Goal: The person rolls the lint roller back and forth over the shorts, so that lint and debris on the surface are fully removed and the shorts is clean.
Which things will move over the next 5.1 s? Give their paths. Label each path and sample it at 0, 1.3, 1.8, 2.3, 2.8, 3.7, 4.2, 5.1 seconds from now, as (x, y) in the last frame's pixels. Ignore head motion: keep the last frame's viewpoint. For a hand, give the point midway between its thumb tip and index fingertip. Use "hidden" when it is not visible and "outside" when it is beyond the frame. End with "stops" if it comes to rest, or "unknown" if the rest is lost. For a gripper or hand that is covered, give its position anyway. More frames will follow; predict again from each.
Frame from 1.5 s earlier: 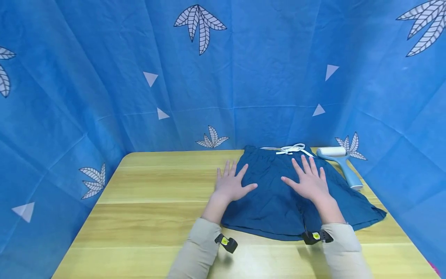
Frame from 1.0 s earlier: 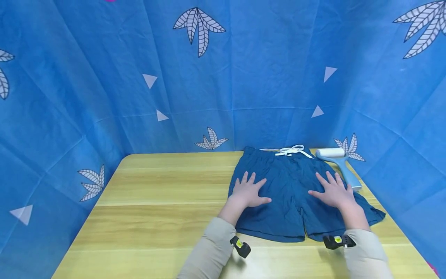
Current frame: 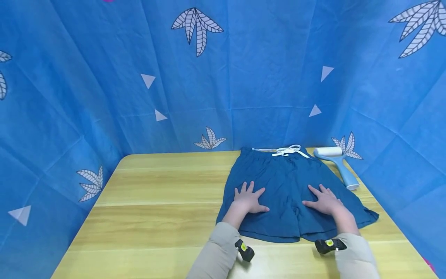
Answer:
dark blue shorts with white drawstring: (288, 193) (252, 192) (239, 192) stops
right hand: (306, 193) (270, 193) (256, 193) (255, 193) (264, 192) (326, 162) (338, 172) (343, 172)

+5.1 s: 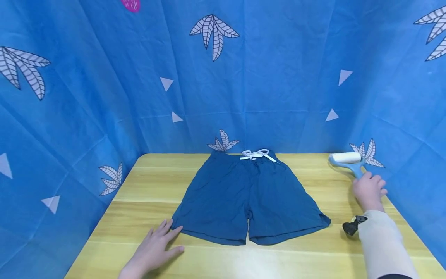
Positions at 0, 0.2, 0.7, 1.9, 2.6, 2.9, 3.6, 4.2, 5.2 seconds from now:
light blue lint roller with white roll: (352, 165) (350, 165) (342, 160) (270, 153) (229, 173) (217, 185) (198, 196) (187, 203) (232, 174)
right hand: (361, 180) (360, 180) (355, 172) (291, 158) (250, 170) (237, 178) (213, 181) (198, 186) (247, 167)

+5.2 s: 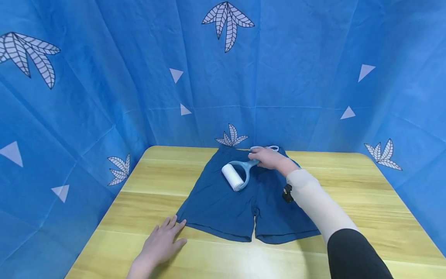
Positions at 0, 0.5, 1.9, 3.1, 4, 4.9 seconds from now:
light blue lint roller with white roll: (242, 171) (250, 162) (201, 188) (255, 154) (208, 169) (219, 168)
right hand: (255, 164) (264, 155) (212, 172) (270, 149) (220, 154) (232, 159)

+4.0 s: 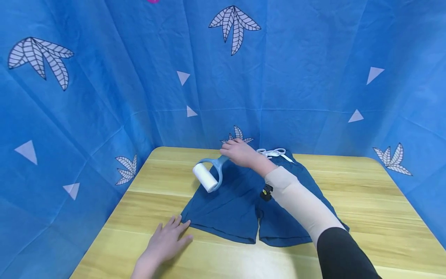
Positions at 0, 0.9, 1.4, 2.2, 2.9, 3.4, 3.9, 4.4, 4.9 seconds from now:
light blue lint roller with white roll: (213, 170) (224, 169) (266, 159) (269, 144) (235, 153) (242, 158) (270, 161) (307, 166) (330, 169)
right hand: (225, 155) (237, 161) (279, 153) (286, 143) (248, 152) (255, 158) (285, 162) (324, 169) (348, 172)

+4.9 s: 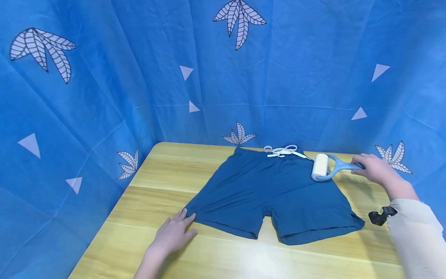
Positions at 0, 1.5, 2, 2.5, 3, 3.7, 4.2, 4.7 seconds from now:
light blue lint roller with white roll: (332, 167) (273, 169) (248, 174) (255, 179) (286, 184) (348, 198) (376, 201) (354, 184)
right hand: (350, 170) (291, 169) (263, 174) (270, 181) (302, 187) (369, 204) (396, 207) (376, 189)

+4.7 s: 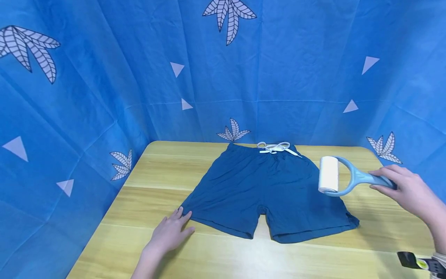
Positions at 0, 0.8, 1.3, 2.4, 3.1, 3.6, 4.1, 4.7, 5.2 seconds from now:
light blue lint roller with white roll: (346, 177) (247, 196) (234, 203) (317, 212) (375, 223) (368, 212) (360, 202) (304, 182) (277, 180)
right hand: (367, 181) (264, 194) (249, 202) (335, 213) (398, 232) unknown

